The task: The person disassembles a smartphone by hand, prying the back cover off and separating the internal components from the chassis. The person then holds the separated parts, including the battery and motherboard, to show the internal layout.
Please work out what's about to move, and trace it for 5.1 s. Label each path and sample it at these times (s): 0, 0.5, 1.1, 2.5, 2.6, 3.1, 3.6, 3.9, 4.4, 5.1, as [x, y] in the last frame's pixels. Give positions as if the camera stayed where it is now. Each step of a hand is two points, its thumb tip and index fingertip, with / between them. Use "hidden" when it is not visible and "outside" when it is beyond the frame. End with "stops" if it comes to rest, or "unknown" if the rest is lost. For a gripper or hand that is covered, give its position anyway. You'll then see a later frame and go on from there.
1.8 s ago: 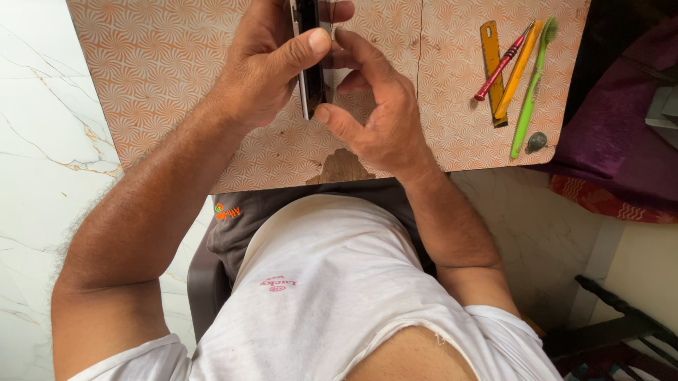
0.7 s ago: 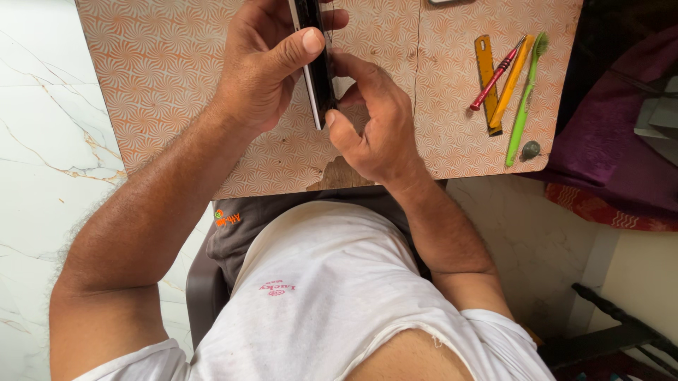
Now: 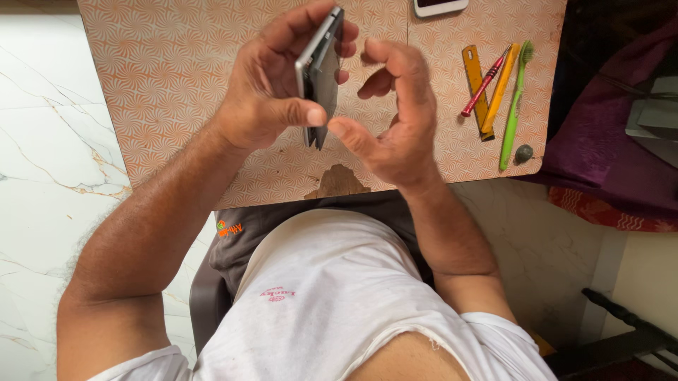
smartphone body with battery and motherboard: [314, 76] [332, 82] [316, 75] [297, 77] [300, 73] [293, 78] [302, 93] [310, 95] [292, 102] [292, 102]
black phone back cover: [328, 83] [340, 83] [338, 71] [405, 77] [403, 81] [377, 88] [390, 67] [372, 72] [356, 81] [351, 87]
left hand: [320, 120]/[327, 15] [334, 141]/[340, 28] [321, 116]/[328, 12] [287, 31]/[310, 31] [292, 35]/[309, 33] [288, 47]/[280, 36] [298, 61]/[275, 39] [306, 71]/[278, 25] [323, 50]/[323, 50] [322, 58]/[327, 44]
right hand: [327, 125]/[371, 41] [315, 114]/[369, 13] [320, 90]/outside [470, 10]/[398, 14] [460, 13]/[389, 16] [421, 25]/[395, 21] [432, 18]/[424, 30] [410, 20]/[400, 24] [400, 26]/[382, 28] [397, 48]/[372, 25]

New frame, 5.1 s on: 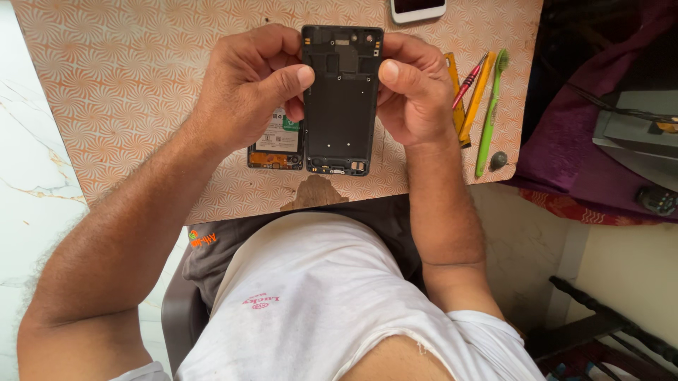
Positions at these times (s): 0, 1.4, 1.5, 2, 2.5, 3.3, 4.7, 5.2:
black phone back cover: [340, 101] [328, 61] [326, 62] [328, 64] [322, 66] [326, 61] [355, 92] [352, 96]
left hand: [311, 71]/[315, 56] [283, 28]/[288, 41] [282, 28]/[287, 43] [281, 26]/[287, 49] [275, 26]/[283, 45] [270, 26]/[284, 37] unknown
right hand: [388, 64]/[362, 39] [383, 97]/[346, 50] [381, 98]/[345, 51] [381, 104]/[343, 52] [383, 114]/[340, 54] [394, 70]/[327, 46] [401, 72]/[358, 106] [394, 80]/[342, 100]

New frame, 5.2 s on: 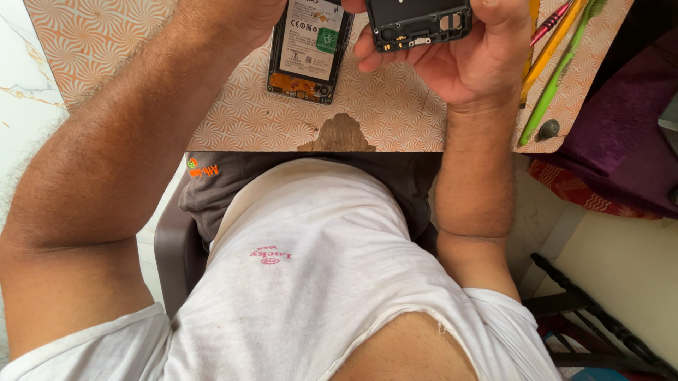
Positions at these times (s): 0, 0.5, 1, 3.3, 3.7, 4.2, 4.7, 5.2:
smartphone body with battery and motherboard: [311, 32] [311, 32] [311, 32] [311, 32] [311, 32] [343, 12] [341, 15] [357, 19]
black phone back cover: [420, 17] outside outside [449, 8] [439, 16] outside stops
right hand: [486, 1]/[403, 23] [425, 18]/outside [379, 5]/outside [459, 50]/outside [446, 49]/[479, 8] [341, 86]/[384, 14] [359, 44]/outside [382, 39]/outside

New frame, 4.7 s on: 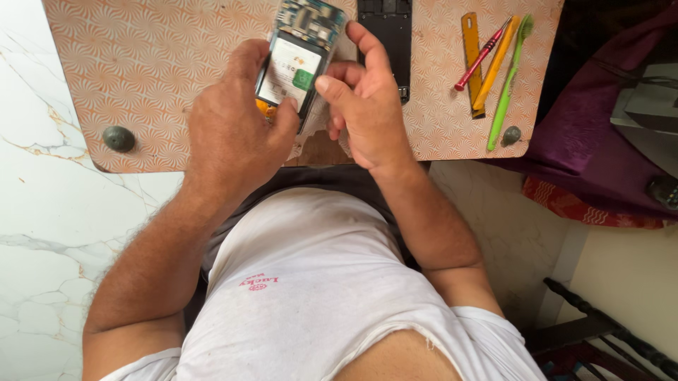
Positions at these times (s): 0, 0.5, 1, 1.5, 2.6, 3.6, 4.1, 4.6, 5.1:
smartphone body with battery and motherboard: [298, 64] [307, 65] [296, 49] [304, 37] [302, 41] [266, 19] [278, 33] [301, 46] [298, 59]
left hand: [290, 100]/[265, 45] [281, 51]/[281, 9] [285, 52]/[297, 15] [277, 47]/outside [264, 54]/outside [258, 1]/outside [247, 10]/outside [275, 44]/outside [277, 42]/outside
right hand: [321, 83]/[346, 27] [335, 78]/[354, 17] [332, 57]/[330, 10] [343, 55]/[342, 6] [342, 57]/[343, 9] [379, 58]/outside [340, 83]/[392, 8] [337, 42]/[311, 38] [321, 57]/[293, 62]

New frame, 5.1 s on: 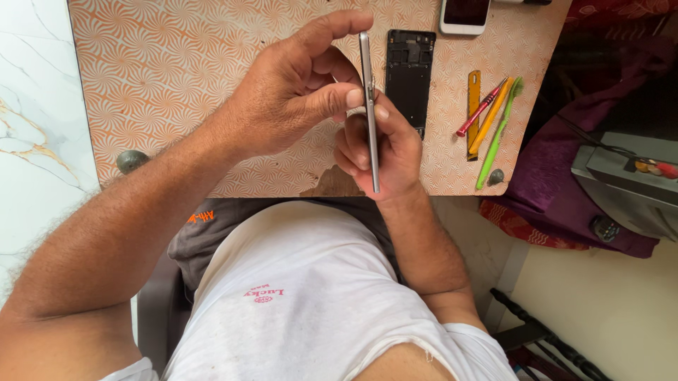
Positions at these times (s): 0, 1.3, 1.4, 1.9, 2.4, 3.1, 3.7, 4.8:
smartphone body with battery and motherboard: [370, 111] [372, 125] [369, 128] [369, 125] [383, 108] [382, 108] [371, 97] [364, 100]
left hand: [359, 98]/[365, 20] [353, 116]/[375, 58] [357, 118]/[369, 59] [357, 120]/[364, 65] [350, 94]/[371, 76] [353, 77]/[361, 86] [349, 77]/[354, 61] [345, 79]/[350, 63]
right hand: [381, 106]/[349, 105] [394, 125]/[366, 118] [390, 119]/[357, 117] [385, 116]/[351, 104] [400, 128]/[394, 108] [394, 133]/[397, 108] [378, 129]/[397, 90] [375, 131]/[389, 94]

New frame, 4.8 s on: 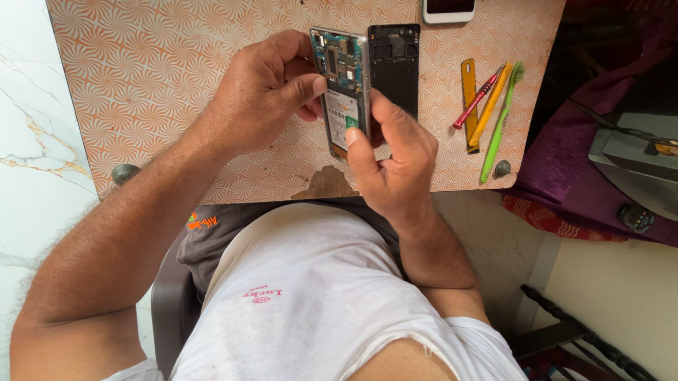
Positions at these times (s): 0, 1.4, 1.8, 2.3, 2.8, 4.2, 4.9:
smartphone body with battery and motherboard: [343, 97] [346, 99] [346, 95] [349, 97] [353, 102] [353, 121] [348, 130]
left hand: [324, 79]/[329, 62] [326, 81]/[331, 65] [322, 76]/[325, 44] [311, 81]/[318, 10] [317, 87]/[326, 23] [325, 102]/[335, 41] [328, 111]/[330, 56]
right hand: [356, 127]/[364, 89] [352, 129]/[391, 81] [358, 122]/[385, 102] [374, 91]/[380, 56] [368, 103]/[387, 66] [371, 106]/[352, 84] [365, 110]/[331, 97]

